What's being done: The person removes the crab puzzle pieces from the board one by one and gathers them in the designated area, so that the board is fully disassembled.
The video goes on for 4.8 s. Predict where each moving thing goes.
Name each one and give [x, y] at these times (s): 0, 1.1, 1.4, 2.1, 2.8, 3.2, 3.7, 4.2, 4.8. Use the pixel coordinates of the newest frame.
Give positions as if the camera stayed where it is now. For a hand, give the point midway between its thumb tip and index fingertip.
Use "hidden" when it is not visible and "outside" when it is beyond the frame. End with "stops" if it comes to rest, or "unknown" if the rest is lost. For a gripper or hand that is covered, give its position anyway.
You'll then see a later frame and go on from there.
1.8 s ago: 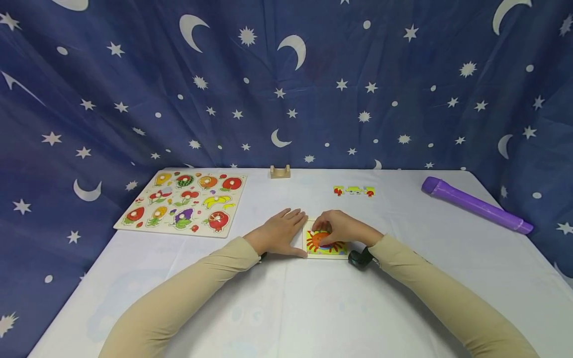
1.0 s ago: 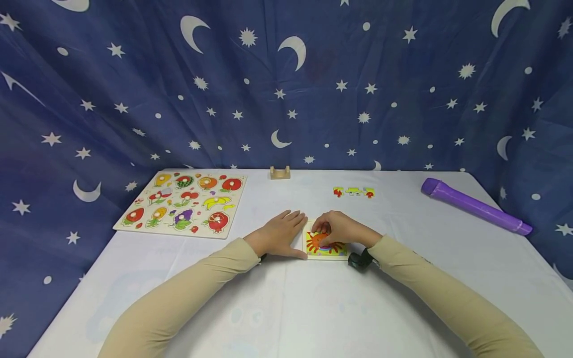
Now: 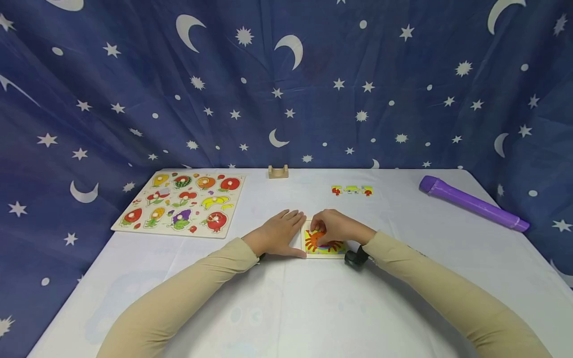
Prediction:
crab puzzle piece, yellow with orange arm: [312, 236] [313, 235] [313, 236] [313, 235] [325, 219] [342, 201] stops
right hand: [313, 239] [312, 239] [312, 239] [314, 236] [326, 219] [345, 201] [343, 203] [343, 203] [340, 210]

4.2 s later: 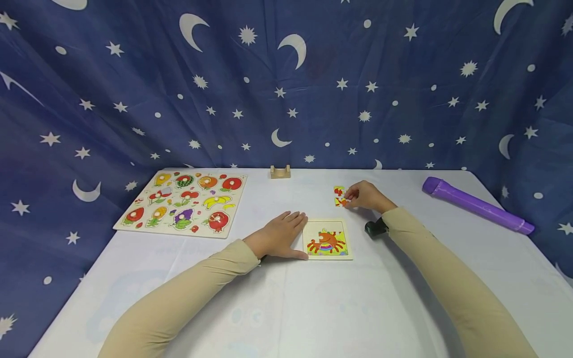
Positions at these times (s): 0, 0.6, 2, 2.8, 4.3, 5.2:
crab puzzle piece, orange body: [327, 238] [327, 238] [326, 236] [326, 232] [356, 209] [356, 203]
right hand: [345, 204] [343, 210] [325, 237] [327, 236] [357, 210] [359, 203]

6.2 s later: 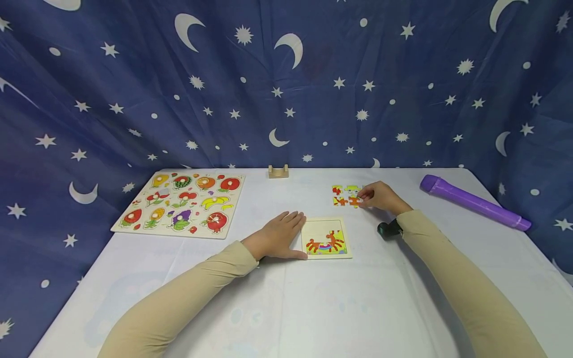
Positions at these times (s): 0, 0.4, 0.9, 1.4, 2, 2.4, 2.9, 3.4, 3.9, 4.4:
right hand: [358, 202] [358, 202] [343, 225] [335, 239] stops

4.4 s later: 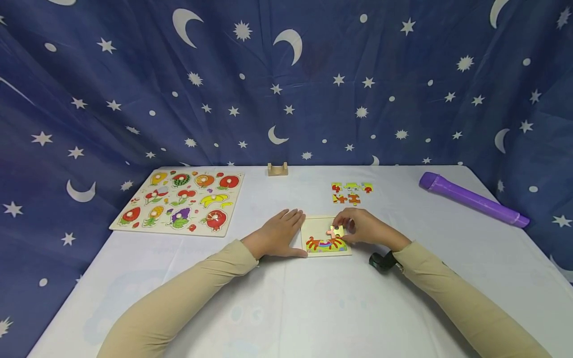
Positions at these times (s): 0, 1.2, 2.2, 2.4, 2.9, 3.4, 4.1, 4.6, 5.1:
crab puzzle piece, orange and yellow-green edge: [336, 231] [368, 206] [369, 199] stops
right hand: [337, 234] [369, 208] [371, 199] [371, 200] [372, 196] [372, 191] [369, 189] [370, 197] [372, 200]

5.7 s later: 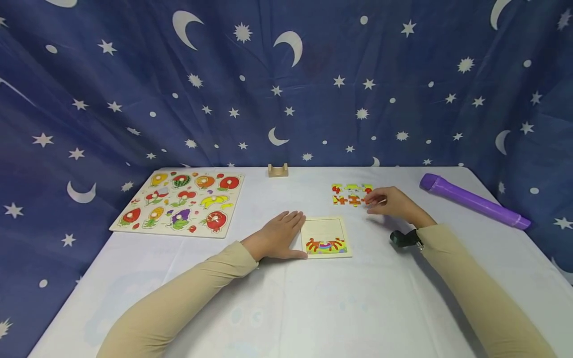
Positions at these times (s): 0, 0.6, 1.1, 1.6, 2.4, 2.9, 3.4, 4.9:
crab puzzle corner piece with legs: [312, 246] [312, 246] [313, 245] [312, 245] [313, 245] [313, 245] [313, 245] [346, 211]
right hand: [365, 207] [319, 243] [314, 246] [314, 247] [314, 247] [314, 247] [314, 245] [347, 207]

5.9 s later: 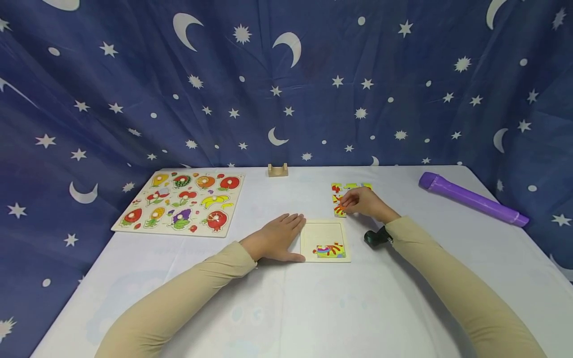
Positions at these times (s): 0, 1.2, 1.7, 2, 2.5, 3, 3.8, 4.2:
right hand: [341, 208] [343, 213] [343, 213] [343, 213] [331, 243] [325, 254] stops

